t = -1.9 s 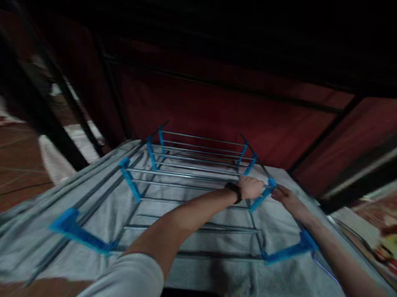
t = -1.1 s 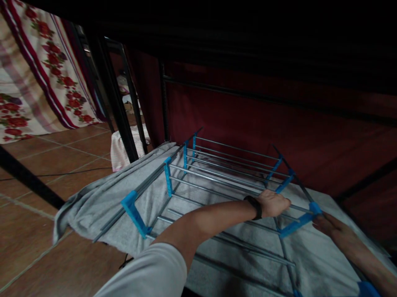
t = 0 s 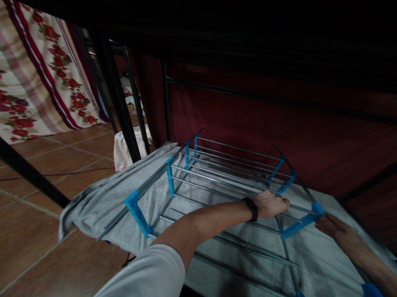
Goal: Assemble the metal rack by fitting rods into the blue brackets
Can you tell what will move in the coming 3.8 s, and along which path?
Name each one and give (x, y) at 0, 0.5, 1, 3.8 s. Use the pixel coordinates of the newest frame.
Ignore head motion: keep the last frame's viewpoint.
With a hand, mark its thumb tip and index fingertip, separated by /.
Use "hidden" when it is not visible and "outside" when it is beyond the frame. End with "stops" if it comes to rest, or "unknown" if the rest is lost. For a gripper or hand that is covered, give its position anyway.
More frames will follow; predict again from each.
left hand: (282, 207)/(282, 207) (282, 206)/(282, 207) (281, 205)/(281, 205) (179, 156)/(178, 167)
right hand: (318, 218)/(319, 215) (317, 218)/(320, 216) (316, 217)/(313, 215) (191, 176)/(188, 176)

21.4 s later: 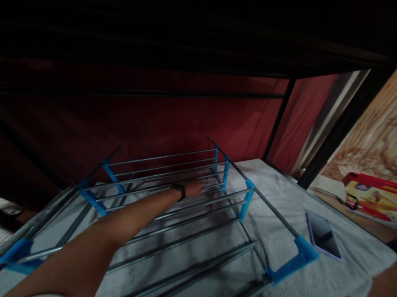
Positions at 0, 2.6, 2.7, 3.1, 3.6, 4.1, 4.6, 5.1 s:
metal rack with blue brackets: (171, 206) (178, 200) (178, 200) stops

